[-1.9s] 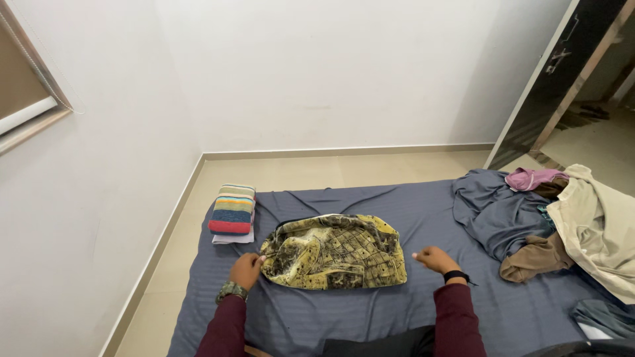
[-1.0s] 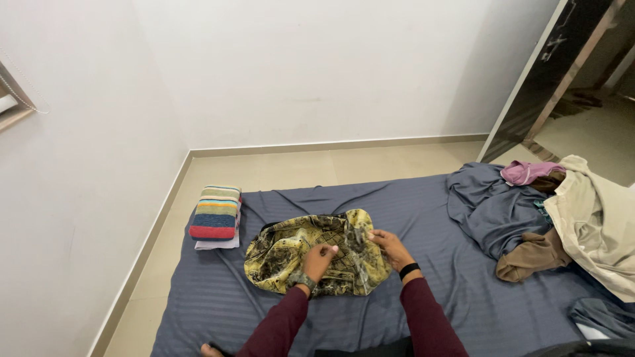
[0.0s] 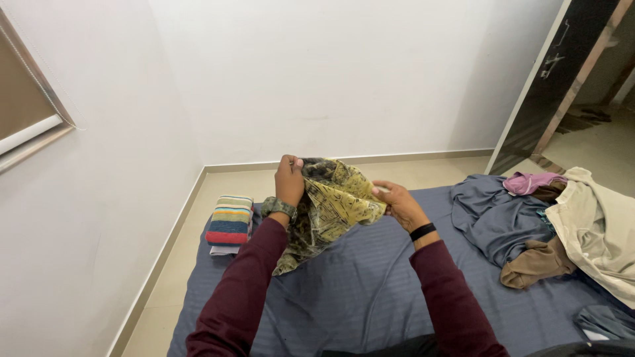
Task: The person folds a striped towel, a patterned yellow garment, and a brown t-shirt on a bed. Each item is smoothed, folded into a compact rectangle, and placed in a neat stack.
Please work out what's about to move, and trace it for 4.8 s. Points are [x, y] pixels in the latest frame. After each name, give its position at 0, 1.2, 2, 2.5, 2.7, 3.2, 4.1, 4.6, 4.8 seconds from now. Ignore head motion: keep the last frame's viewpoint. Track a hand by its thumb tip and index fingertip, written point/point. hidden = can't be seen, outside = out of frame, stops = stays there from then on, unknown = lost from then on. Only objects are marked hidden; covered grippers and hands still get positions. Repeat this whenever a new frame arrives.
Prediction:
yellow patterned zippered garment: [322, 206] [313, 211] [340, 186] [318, 267] [314, 263] [313, 265] [313, 259] [309, 246] [308, 250]
left hand: [300, 159]/[297, 165] [307, 142]/[297, 153] [304, 178]/[300, 175] [311, 283]/[302, 279] [319, 296]/[308, 271] [330, 304]/[340, 288] [313, 283]/[301, 261] [295, 263]/[285, 250] [295, 262]/[285, 249]
right hand: [376, 190]/[370, 189] [367, 208]/[358, 200] [393, 192]/[385, 181] [351, 273]/[347, 270] [346, 268]/[349, 258] [327, 235]/[326, 237] [318, 203]/[319, 209] [320, 190]/[321, 194] [303, 196]/[302, 204]

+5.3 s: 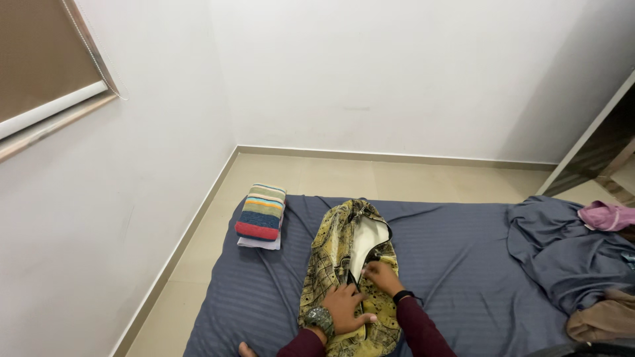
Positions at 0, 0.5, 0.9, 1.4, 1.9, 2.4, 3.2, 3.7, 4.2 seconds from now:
yellow patterned zippered garment: [350, 275] [353, 283] [352, 286] [353, 287] [354, 264] [384, 254] [389, 284] [390, 278] [399, 294]
left hand: [373, 318]/[364, 302] [369, 335]/[357, 328] [354, 308]/[352, 304] [347, 261]/[347, 248] [322, 197]/[315, 201] [298, 244]/[299, 248] [315, 271]/[307, 266] [300, 262]/[302, 268] [328, 286]/[327, 261]
right hand: [360, 268]/[363, 268] [351, 308]/[367, 316] [343, 345]/[358, 354] [344, 356]/[348, 350] [395, 312]/[402, 309] [497, 269]/[484, 256] [475, 286]/[465, 293] [496, 285]/[489, 284] [481, 282]/[488, 281]

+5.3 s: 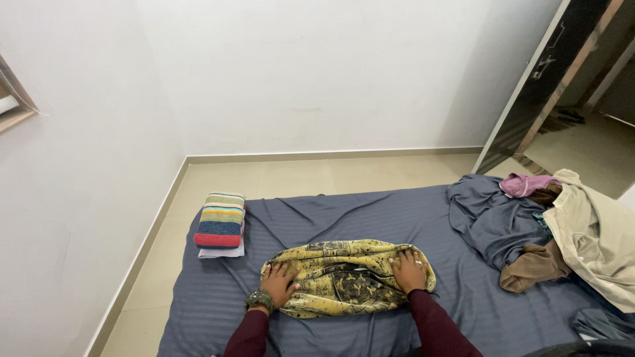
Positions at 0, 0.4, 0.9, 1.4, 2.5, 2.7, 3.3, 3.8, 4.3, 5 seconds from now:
yellow patterned zippered garment: [345, 278] [346, 279] [348, 278] [348, 279] [348, 277] [346, 279] [351, 278] [347, 276] [349, 278] [330, 268]
left hand: [299, 284]/[300, 268] [301, 287]/[308, 277] [293, 286]/[298, 271] [285, 283]/[286, 264] [304, 285]/[302, 272] [286, 282]/[289, 268] [279, 276]/[281, 271] [278, 288]/[283, 273] [276, 275]/[277, 267] [253, 252]/[252, 247]
right hand: [388, 256]/[399, 246] [373, 283]/[379, 255] [382, 279]/[383, 268] [407, 280]/[400, 266] [396, 275]/[401, 270] [399, 281]/[399, 266] [408, 255]/[410, 252] [408, 272]/[411, 260] [414, 269]/[416, 262] [416, 249]/[414, 243]

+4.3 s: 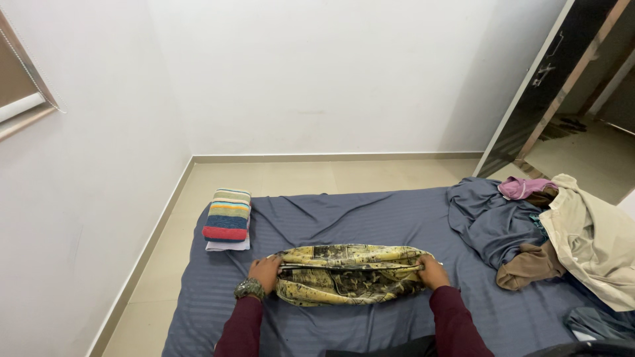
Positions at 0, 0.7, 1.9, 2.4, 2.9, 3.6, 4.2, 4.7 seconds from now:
yellow patterned zippered garment: [350, 274] [333, 263] [333, 277] [334, 269] [331, 265] [331, 270] stops
left hand: [280, 269]/[281, 261] [259, 246]/[257, 241] [319, 280]/[312, 263] [324, 268]/[318, 254] [304, 255]/[293, 241] [263, 255]/[260, 244] [280, 266]/[278, 247] [285, 270]/[284, 258]
right hand: [414, 266]/[416, 260] [416, 247]/[415, 242] [357, 280]/[364, 259] [348, 267]/[352, 252] [358, 254]/[366, 241] [387, 246]/[386, 238] [379, 264]/[375, 240] [376, 266]/[364, 252]

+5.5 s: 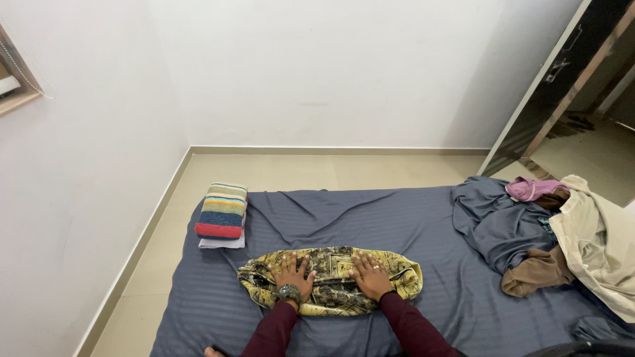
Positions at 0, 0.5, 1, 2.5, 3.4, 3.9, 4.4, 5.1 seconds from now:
yellow patterned zippered garment: [331, 281] [329, 281] [329, 281] [335, 283] [329, 289] [337, 284] [326, 295] [323, 296]
left hand: [314, 271]/[306, 254] [289, 267]/[279, 252] [337, 267]/[334, 251] [263, 271]/[266, 263] [262, 291]/[270, 270] [264, 260]/[262, 262] [251, 261]/[237, 254] [262, 287]/[260, 267]
right hand: [348, 271]/[351, 254] [366, 263]/[375, 248] [340, 268]/[342, 252] [392, 263]/[383, 253] [389, 286]/[385, 265] [402, 260]/[400, 259] [383, 277]/[386, 273] [374, 291]/[371, 273]

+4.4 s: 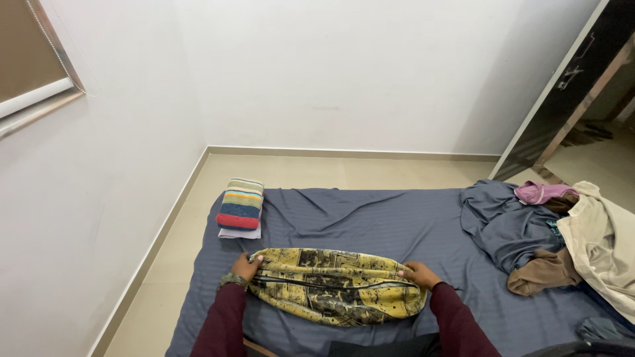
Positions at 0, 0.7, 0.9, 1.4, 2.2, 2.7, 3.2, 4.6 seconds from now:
yellow patterned zippered garment: [335, 286] [332, 287] [331, 288] [329, 283] [331, 285] [335, 283] [338, 277] [350, 263]
left hand: [265, 251]/[252, 245] [275, 277]/[273, 258] [263, 267]/[265, 257] [263, 245]/[258, 243] [294, 262]/[286, 244] [268, 255]/[254, 249] [265, 261]/[262, 256] [295, 296]/[288, 302]
right hand: [391, 270]/[394, 267] [382, 284]/[379, 267] [371, 270]/[371, 264] [378, 245]/[380, 244] [372, 265]/[374, 247] [404, 266]/[405, 267] [404, 270]/[405, 271] [297, 309]/[302, 306]

